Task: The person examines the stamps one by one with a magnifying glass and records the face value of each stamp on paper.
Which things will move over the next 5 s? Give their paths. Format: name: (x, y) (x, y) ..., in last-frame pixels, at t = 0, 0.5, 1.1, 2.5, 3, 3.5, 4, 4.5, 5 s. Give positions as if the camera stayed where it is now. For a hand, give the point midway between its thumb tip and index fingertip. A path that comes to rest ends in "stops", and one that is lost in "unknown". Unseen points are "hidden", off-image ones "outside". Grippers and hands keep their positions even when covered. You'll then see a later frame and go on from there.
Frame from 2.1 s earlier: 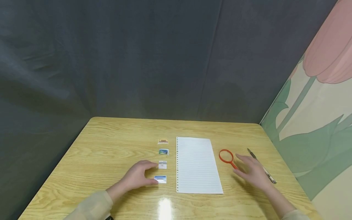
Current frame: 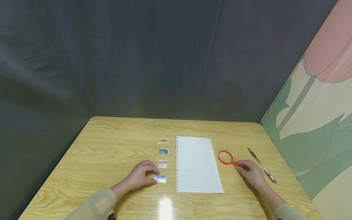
orange magnifying glass: (230, 161) (229, 161) (217, 156) (167, 176) (166, 175) (166, 175) (166, 175) (168, 174) (194, 164)
right hand: (239, 165) (240, 166) (228, 160) (178, 176) (176, 175) (176, 175) (176, 175) (179, 174) (204, 167)

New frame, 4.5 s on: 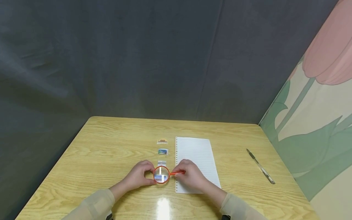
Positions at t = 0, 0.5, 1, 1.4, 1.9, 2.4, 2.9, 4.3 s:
orange magnifying glass: (167, 174) (193, 164) (221, 158) (234, 156) (237, 157) stops
right hand: (178, 175) (203, 167) (231, 162) (244, 160) (247, 162) (247, 163) (247, 162) (256, 154)

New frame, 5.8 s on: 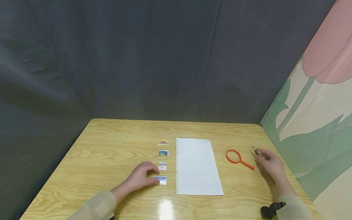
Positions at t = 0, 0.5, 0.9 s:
black and clear pen: (263, 163) (250, 161) (234, 158)
left hand: (164, 178) (182, 176) (191, 178)
right hand: (261, 153) (250, 148) (235, 146)

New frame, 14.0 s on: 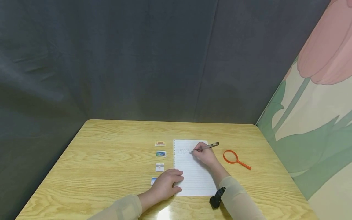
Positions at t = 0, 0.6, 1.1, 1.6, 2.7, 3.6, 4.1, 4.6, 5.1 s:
black and clear pen: (205, 148) (203, 147) (203, 148) (206, 147) (213, 157) (234, 159) (254, 163) (259, 166) (259, 165)
left hand: (187, 184) (187, 184) (187, 184) (187, 184) (187, 184) (186, 178) (173, 167) (161, 163) (158, 163)
right hand: (198, 151) (197, 150) (196, 151) (197, 149) (209, 149) (232, 148) (250, 152) (256, 155) (255, 155)

